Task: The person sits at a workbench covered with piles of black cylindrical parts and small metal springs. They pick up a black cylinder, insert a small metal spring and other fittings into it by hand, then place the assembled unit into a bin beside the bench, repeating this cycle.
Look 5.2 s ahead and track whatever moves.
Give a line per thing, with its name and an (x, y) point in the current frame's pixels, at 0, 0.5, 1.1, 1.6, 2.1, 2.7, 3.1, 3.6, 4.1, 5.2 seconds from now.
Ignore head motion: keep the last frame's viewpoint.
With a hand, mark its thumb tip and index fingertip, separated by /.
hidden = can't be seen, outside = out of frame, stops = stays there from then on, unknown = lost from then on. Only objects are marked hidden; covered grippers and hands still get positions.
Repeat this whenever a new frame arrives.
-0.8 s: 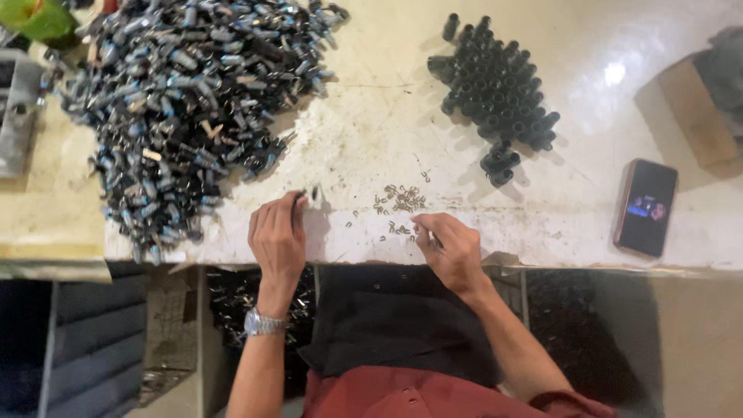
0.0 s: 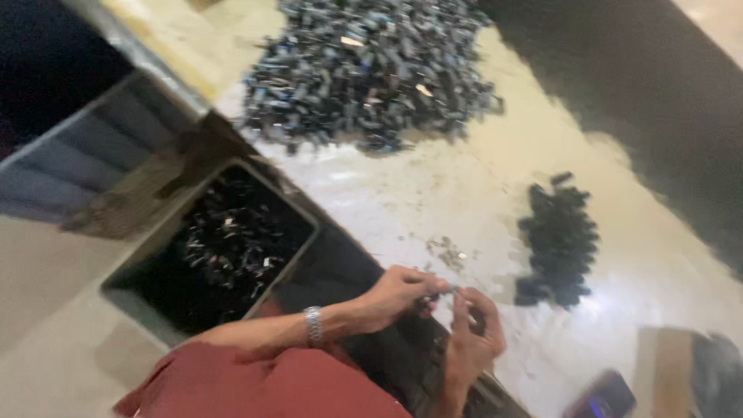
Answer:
grey and blue metal fitting: (449, 290) (421, 266) (417, 292) (500, 352) (501, 363) (485, 338) (423, 309) (391, 308) (395, 326) hidden
black cylindrical shell: (543, 199) (543, 199) (543, 199) (543, 199) (541, 203) (505, 209) (401, 285) (396, 304) (392, 321) hidden
left hand: (442, 283)/(445, 296) (399, 282)/(406, 278) (396, 297)/(397, 294) (490, 224)/(496, 220) (532, 203)/(554, 199) (503, 219)/(501, 200) (401, 303)/(394, 282) (381, 294)/(397, 289) (374, 319)/(389, 310) unknown
right hand: (461, 302)/(466, 299) (432, 261)/(439, 257) (414, 267)/(419, 257) (508, 351)/(494, 340) (495, 366)/(496, 349) (477, 345)/(494, 330) (430, 322)/(430, 314) (386, 324)/(391, 321) (396, 313)/(409, 323) (431, 322)/(438, 321)

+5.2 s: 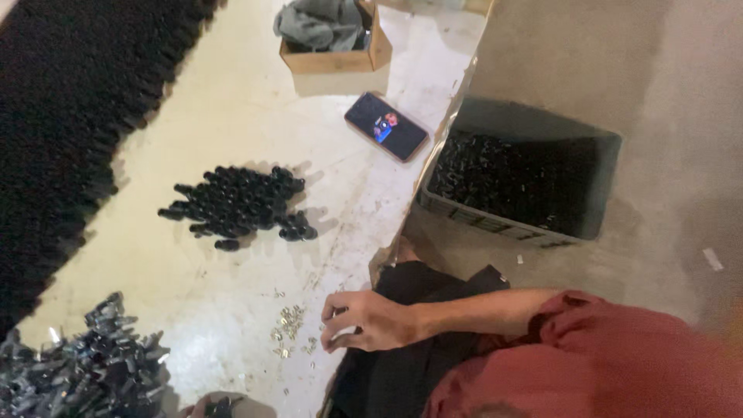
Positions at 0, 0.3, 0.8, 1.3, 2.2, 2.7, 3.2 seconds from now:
grey and blue metal fitting: hidden hidden hidden (321, 376) (335, 324) (381, 253) (325, 322)
black cylindrical shell: hidden hidden hidden hidden hidden (202, 263) (301, 343)
right hand: (337, 352)/(332, 348) (346, 380)/(331, 375) (338, 401)/(331, 398) (326, 375)/(319, 369) (342, 311)/(339, 312) (384, 253)/(370, 248) (334, 319)/(323, 312)

